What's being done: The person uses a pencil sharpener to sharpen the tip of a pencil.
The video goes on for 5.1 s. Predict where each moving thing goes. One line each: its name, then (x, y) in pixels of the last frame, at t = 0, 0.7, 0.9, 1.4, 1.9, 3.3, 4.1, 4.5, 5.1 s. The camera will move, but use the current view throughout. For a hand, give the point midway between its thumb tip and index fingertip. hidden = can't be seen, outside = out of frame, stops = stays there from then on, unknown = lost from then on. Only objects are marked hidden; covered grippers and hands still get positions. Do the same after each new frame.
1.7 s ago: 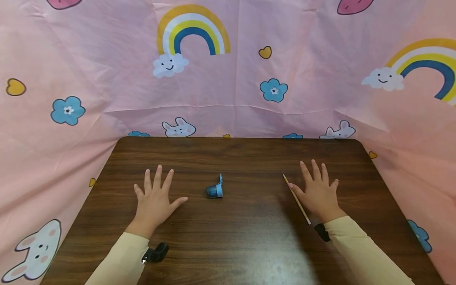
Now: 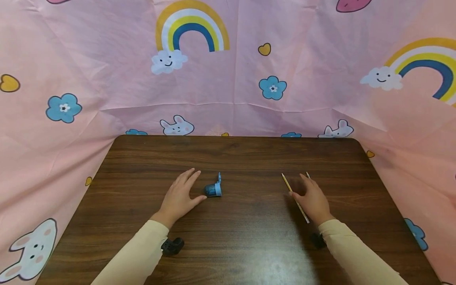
yellow striped pencil: (295, 198) (295, 198) (295, 198) (295, 198) (295, 196) (298, 196) (298, 188) (293, 186) (283, 185)
left hand: (196, 184) (204, 189) (206, 190) (209, 190) (210, 191) (207, 188) (205, 185) (208, 187) (207, 189)
right hand: (288, 183) (286, 188) (286, 189) (285, 191) (286, 192) (288, 194) (287, 187) (284, 187) (274, 184)

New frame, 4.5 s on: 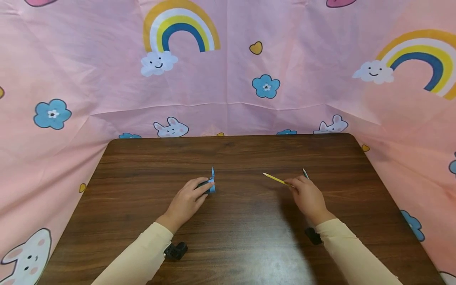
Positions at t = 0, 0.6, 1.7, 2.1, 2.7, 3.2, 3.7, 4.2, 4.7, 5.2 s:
blue pencil sharpener with flip lid: (209, 186) (209, 187) (216, 191) (218, 191) (221, 195) (223, 197) (222, 196) (219, 194) (217, 194) (219, 198)
yellow striped pencil: (289, 185) (279, 184) (261, 190) (256, 191) (251, 193) (251, 195) (250, 194) (248, 191) (246, 191) (248, 200)
left hand: (204, 190) (203, 192) (209, 195) (211, 195) (215, 199) (216, 201) (216, 201) (213, 198) (211, 198) (213, 202)
right hand: (280, 186) (270, 184) (254, 190) (250, 190) (246, 193) (244, 195) (245, 194) (246, 191) (247, 188) (248, 201)

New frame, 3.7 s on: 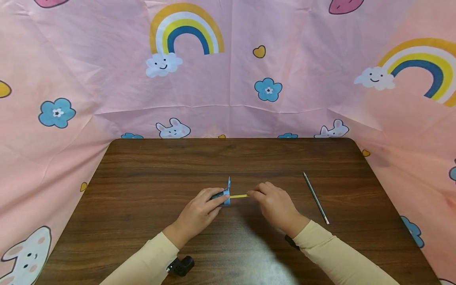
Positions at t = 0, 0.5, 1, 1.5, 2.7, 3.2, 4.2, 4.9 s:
blue pencil sharpener with flip lid: (224, 197) (221, 195) (219, 195) (221, 199) (214, 194) stops
yellow striped pencil: (252, 196) (249, 192) (248, 192) (249, 201) (243, 194) (244, 190) (242, 191) (245, 196)
left hand: (217, 202) (214, 199) (213, 199) (215, 203) (207, 198) (209, 196) (207, 196) (210, 199)

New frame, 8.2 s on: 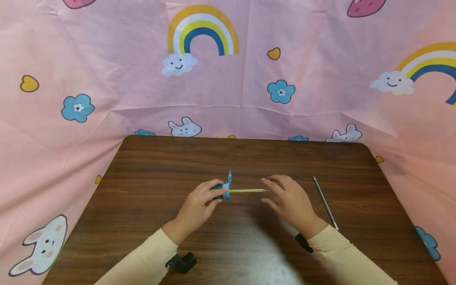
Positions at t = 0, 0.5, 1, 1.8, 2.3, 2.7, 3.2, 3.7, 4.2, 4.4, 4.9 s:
yellow striped pencil: (252, 191) (253, 194) (256, 205) (252, 191) (252, 196) (254, 201) (252, 191) (252, 195) (253, 203) (255, 198) (253, 190)
right hand: (255, 190) (257, 193) (258, 211) (257, 189) (258, 198) (258, 205) (253, 190) (256, 195) (255, 208) (254, 202) (259, 190)

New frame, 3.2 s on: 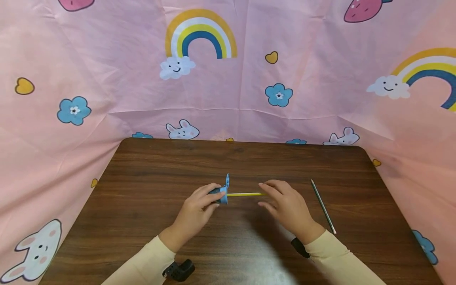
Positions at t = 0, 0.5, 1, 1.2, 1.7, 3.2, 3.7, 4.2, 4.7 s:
yellow striped pencil: (250, 194) (250, 199) (251, 206) (253, 201) (251, 194) (253, 195) (254, 204) (251, 197) (251, 196)
right hand: (251, 193) (254, 198) (253, 212) (252, 205) (257, 193) (260, 192) (258, 211) (254, 195) (258, 194)

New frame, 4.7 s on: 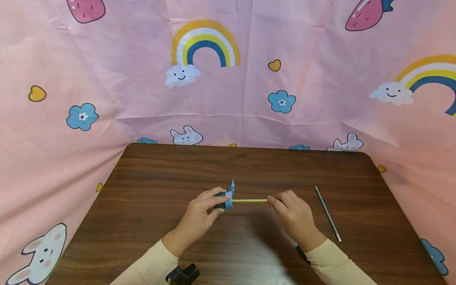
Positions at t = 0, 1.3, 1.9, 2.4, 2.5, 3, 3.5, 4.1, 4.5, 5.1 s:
blue pencil sharpener with flip lid: (226, 200) (223, 202) (224, 207) (228, 205) (228, 203) (228, 203) (228, 209) (225, 202) (226, 203) (227, 207)
yellow striped pencil: (254, 201) (253, 201) (253, 208) (257, 208) (257, 205) (257, 203) (256, 215) (255, 202) (255, 202) (255, 212)
left hand: (220, 203) (218, 204) (218, 209) (222, 210) (223, 208) (222, 206) (221, 213) (220, 205) (221, 206) (221, 212)
right hand: (261, 199) (261, 199) (256, 209) (255, 210) (255, 205) (262, 201) (257, 222) (256, 197) (260, 201) (258, 217)

